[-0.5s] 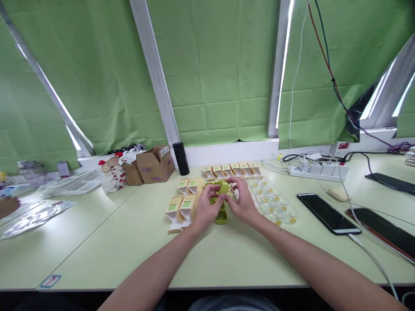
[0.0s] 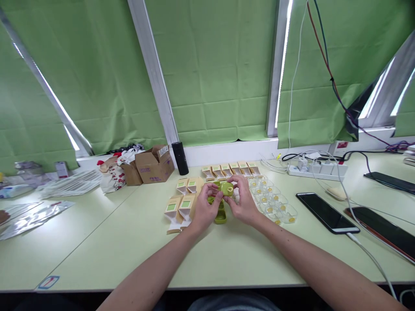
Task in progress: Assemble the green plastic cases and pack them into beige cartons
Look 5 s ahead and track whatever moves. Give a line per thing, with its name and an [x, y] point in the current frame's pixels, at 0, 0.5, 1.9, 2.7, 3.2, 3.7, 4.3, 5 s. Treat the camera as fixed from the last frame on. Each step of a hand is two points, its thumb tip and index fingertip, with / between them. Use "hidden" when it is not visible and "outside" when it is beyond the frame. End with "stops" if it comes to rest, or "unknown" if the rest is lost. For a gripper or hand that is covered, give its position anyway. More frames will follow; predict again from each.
green plastic case: [227, 188] [228, 191] [227, 192] [226, 192] [229, 187] [226, 190] [223, 192] [222, 195]
left hand: [223, 191]/[218, 189] [222, 193]/[219, 190] [219, 193]/[221, 194] [220, 194]/[221, 195] [221, 194]/[219, 182] [223, 197]/[222, 183] [223, 197]/[224, 186] [225, 200]/[226, 188]
right hand: [226, 197]/[228, 184] [226, 198]/[228, 185] [223, 200]/[224, 186] [223, 202]/[222, 186] [228, 194]/[228, 176] [230, 196]/[225, 182] [232, 193]/[227, 191] [233, 193]/[226, 196]

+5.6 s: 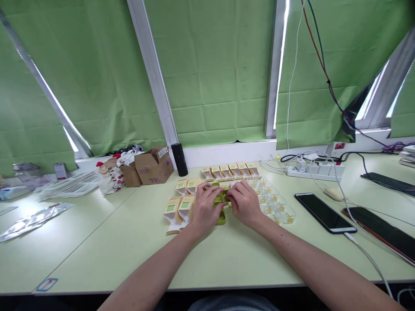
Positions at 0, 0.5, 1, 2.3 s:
green plastic case: [221, 197] [220, 196] [220, 196] [215, 186]
left hand: [224, 200]/[225, 189] [223, 198]/[224, 188] [222, 198]/[223, 187] [215, 192]/[212, 180]

